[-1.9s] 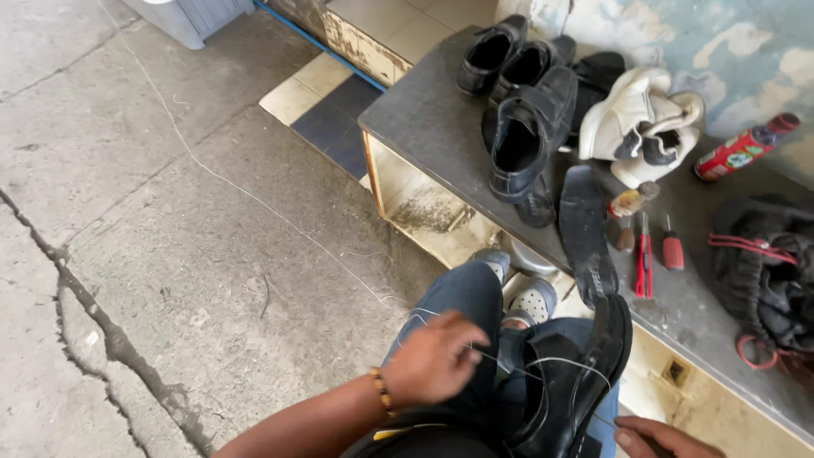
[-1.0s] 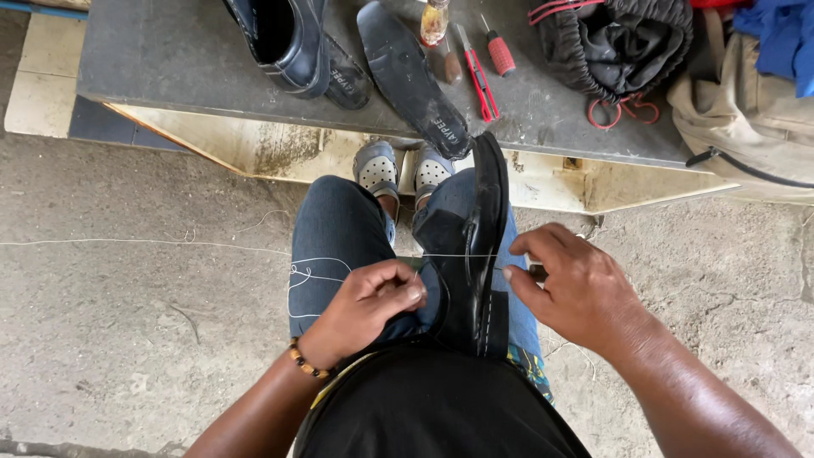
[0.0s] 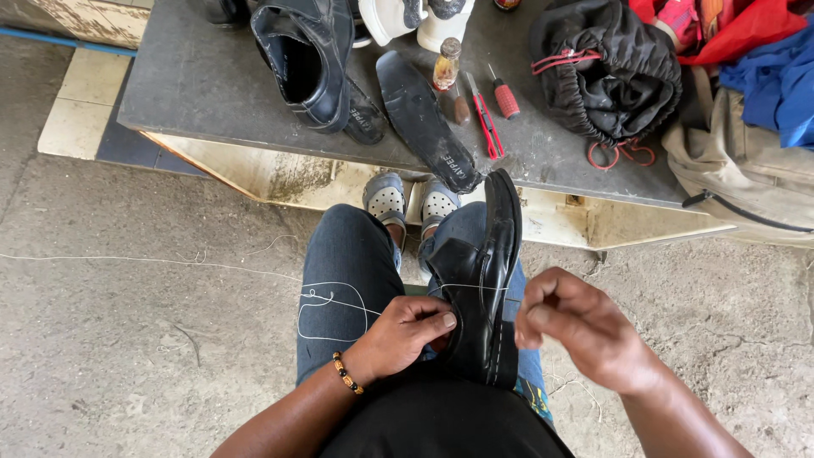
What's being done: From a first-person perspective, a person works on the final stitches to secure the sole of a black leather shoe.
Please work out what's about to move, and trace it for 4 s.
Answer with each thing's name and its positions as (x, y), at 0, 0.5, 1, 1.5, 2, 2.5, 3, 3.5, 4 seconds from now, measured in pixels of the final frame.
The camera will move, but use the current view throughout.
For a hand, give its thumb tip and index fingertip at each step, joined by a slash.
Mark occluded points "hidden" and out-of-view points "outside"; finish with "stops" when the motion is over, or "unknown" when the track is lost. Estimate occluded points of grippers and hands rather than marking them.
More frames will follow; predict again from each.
wooden-handled stitching awl: (532, 303) (546, 303) (562, 303) (562, 303) (549, 303) (558, 305) (558, 305) (541, 308) (539, 303)
long white thread: (333, 303) (335, 300) (338, 300) (338, 301) (338, 301) (340, 299) (320, 288) (342, 297) (332, 298)
left hand: (457, 325)/(447, 345) (461, 332)/(451, 350) (469, 339)/(452, 333) (475, 352)/(459, 317) (471, 352)/(451, 297) (460, 334)/(454, 336) (400, 317)/(395, 299) (450, 323)/(457, 319) (423, 322)/(424, 318)
right hand: (523, 324)/(521, 320) (539, 303)/(529, 307) (486, 337)/(481, 326) (488, 341)/(485, 309) (574, 325)/(561, 328) (478, 346)/(469, 315) (673, 265)/(717, 234) (527, 315)/(535, 323) (519, 309)/(527, 321)

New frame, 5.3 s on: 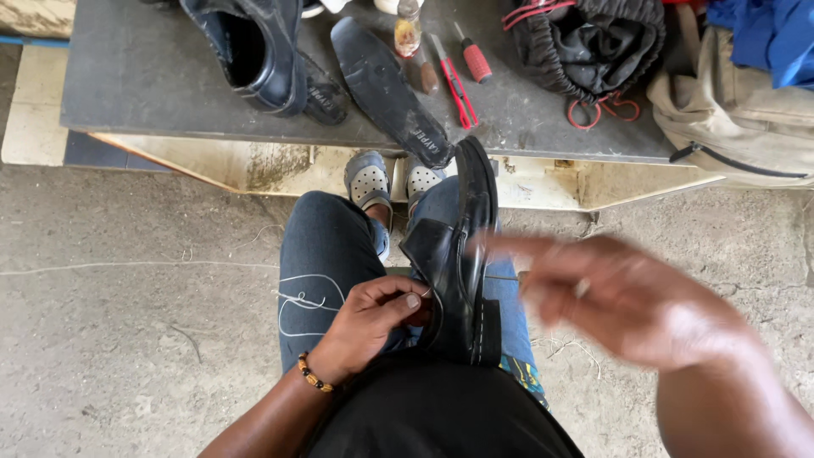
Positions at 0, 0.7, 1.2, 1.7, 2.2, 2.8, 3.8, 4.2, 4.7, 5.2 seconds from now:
wooden-handled stitching awl: hidden (512, 274) (516, 281) (576, 280) (505, 287) (532, 278) (534, 290) (534, 292) (540, 276) (542, 283)
long white thread: (309, 298) (314, 294) (316, 298) (330, 283) (314, 265) (325, 254) stops
left hand: (421, 306)/(428, 305) (450, 292)/(463, 284) (435, 301)/(444, 305) (451, 296)/(450, 293) (281, 246)/(289, 237) (451, 328)/(447, 288) (452, 323)/(439, 306) (452, 323)/(439, 308) stops
right hand: (529, 282)/(501, 241) (498, 291)/(522, 299) (489, 286)/(516, 297) (578, 286)/(569, 326) (474, 316)/(494, 309) (518, 284)/(511, 279) (519, 296)/(508, 290) (522, 300)/(507, 295) (521, 286)/(517, 259) (503, 292)/(509, 276)

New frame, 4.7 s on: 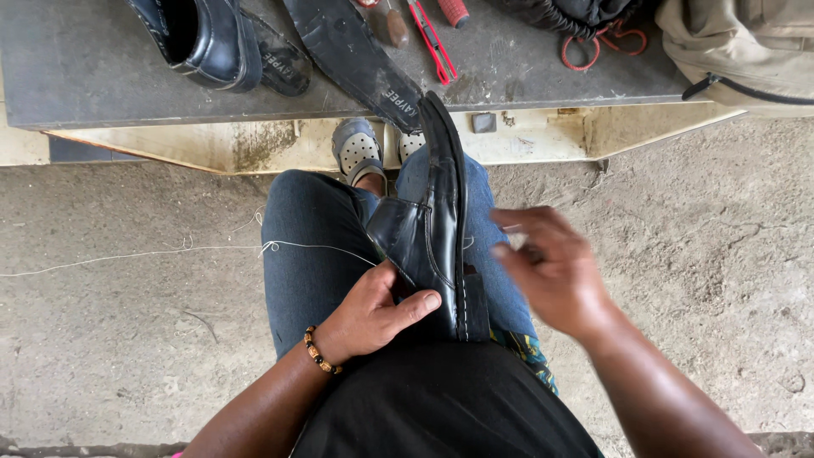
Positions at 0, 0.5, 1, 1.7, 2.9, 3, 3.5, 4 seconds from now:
black leather shoe: (426, 226) (430, 225) (423, 235) (421, 235) (415, 229) (415, 229) (423, 233) (447, 230)
wooden-handled stitching awl: (527, 249) (529, 258) (495, 260) (522, 258) (491, 280) (491, 280) (488, 275) (503, 279)
long white thread: (293, 244) (293, 246) (291, 263) (292, 275) (297, 263) stops
left hand: (433, 303)/(430, 293) (438, 304)/(429, 289) (371, 288)/(340, 321) (394, 309)/(371, 335) (424, 295)/(428, 271) (424, 295)/(429, 270) (398, 310)/(390, 312) (445, 294)/(470, 271)
right hand: (510, 258)/(504, 229) (489, 269)/(497, 249) (458, 289)/(492, 287) (492, 274)/(489, 269) (495, 294)/(471, 273) (496, 294)/(472, 274) (511, 288)/(477, 272) (525, 290)/(484, 275)

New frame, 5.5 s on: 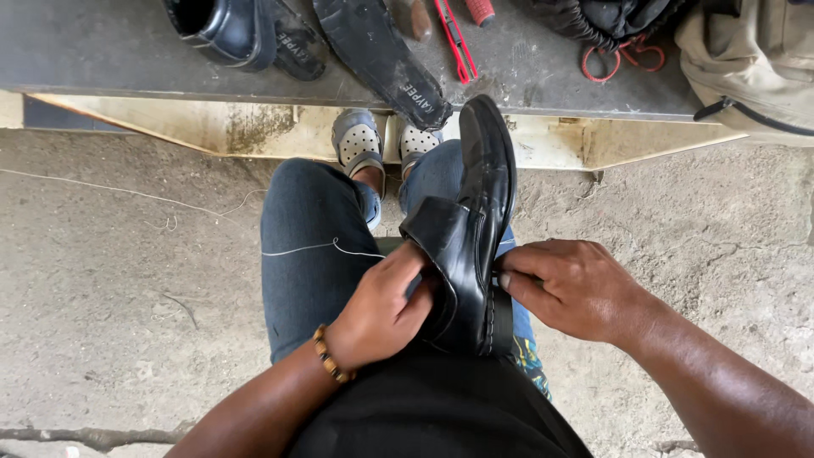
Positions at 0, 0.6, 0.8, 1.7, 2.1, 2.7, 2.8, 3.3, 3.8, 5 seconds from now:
black leather shoe: (468, 232) (472, 236) (471, 236) (464, 234) (472, 231) (459, 229) (448, 230) (456, 227) (445, 228) (443, 229)
wooden-handled stitching awl: (509, 272) (510, 270) (509, 267) (508, 265) (532, 270) (521, 276) (517, 278) (531, 277) (547, 295) (531, 283)
long white thread: (299, 249) (298, 265) (295, 261) (298, 254) (296, 253) (298, 262) (257, 245) (305, 236) (302, 251) (303, 252)
left hand: (433, 287)/(441, 272) (405, 300)/(415, 307) (424, 293)/(434, 291) (427, 290)/(439, 289) (437, 286)/(452, 281) (408, 280)/(412, 276) (348, 252)/(355, 247) (437, 311)/(420, 280) (439, 310)/(429, 296) (429, 308)/(436, 285)
right hand: (507, 280)/(508, 280) (499, 284)/(509, 291) (497, 279)/(516, 293) (492, 278)/(515, 292) (495, 276)/(543, 293) (484, 307)/(510, 300) (472, 310)/(504, 299) (517, 287)/(511, 279) (541, 307)/(529, 301) (524, 289)/(510, 289)

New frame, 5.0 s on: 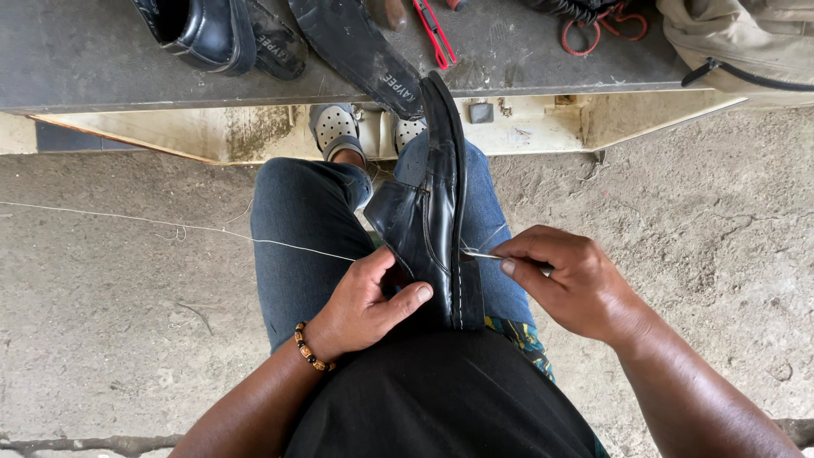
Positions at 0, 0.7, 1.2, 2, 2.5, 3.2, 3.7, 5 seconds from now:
black leather shoe: (426, 214) (424, 213) (428, 214) (429, 212) (433, 213) (430, 206) (419, 209) (466, 197)
wooden-handled stitching awl: (516, 261) (518, 240) (505, 236) (495, 245) (491, 248) (568, 217) (497, 265) (508, 276)
left hand: (417, 293)/(422, 270) (423, 293)/(413, 288) (420, 296)/(421, 284) (356, 280)/(339, 301) (413, 276)/(431, 263) (423, 292)/(427, 265) (426, 289)/(375, 299) (472, 314)/(468, 290)
right hand: (509, 268)/(496, 269) (504, 249)/(503, 272) (489, 255)/(484, 260) (455, 278)/(485, 258) (456, 279)/(482, 260) (548, 241)/(544, 222) (503, 285)/(477, 259) (530, 292)/(494, 274)

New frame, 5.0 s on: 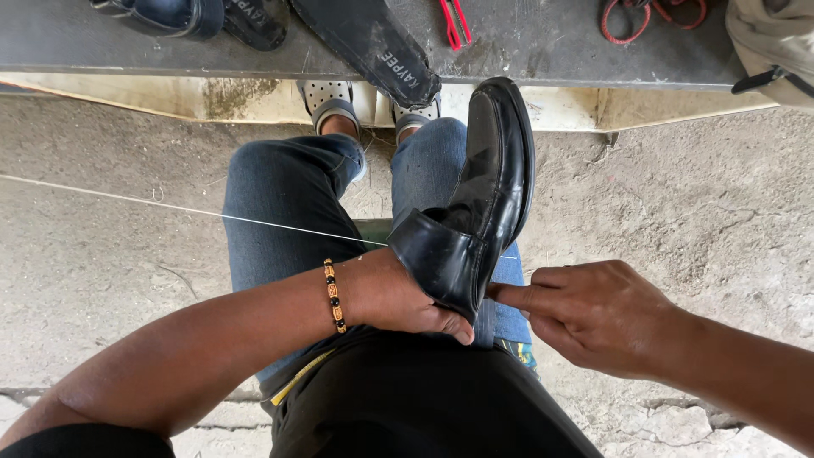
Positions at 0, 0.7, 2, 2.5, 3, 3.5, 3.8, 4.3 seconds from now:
black leather shoe: (473, 211) (475, 216) (462, 232) (463, 233) (456, 228) (451, 227) (447, 229) (432, 222)
wooden-handled stitching awl: (511, 300) (500, 296) (505, 277) (546, 273) (515, 296) (511, 297) (507, 294) (502, 303)
long white thread: (280, 226) (280, 226) (266, 227) (268, 230) (276, 231) (276, 225) (289, 231) (300, 226)
left hand: (470, 346)/(467, 316) (473, 353)/(472, 316) (419, 305)/(436, 293) (441, 303)/(445, 275) (419, 298)/(402, 308) (389, 314)/(375, 298) (460, 357)/(444, 307) (444, 330)/(401, 315)
right hand: (533, 321)/(495, 296) (502, 317)/(508, 320) (485, 305)/(507, 294) (489, 314)/(546, 289) (476, 331)/(512, 319) (468, 327)/(507, 324) (465, 325)/(506, 321) (464, 328)/(499, 329)

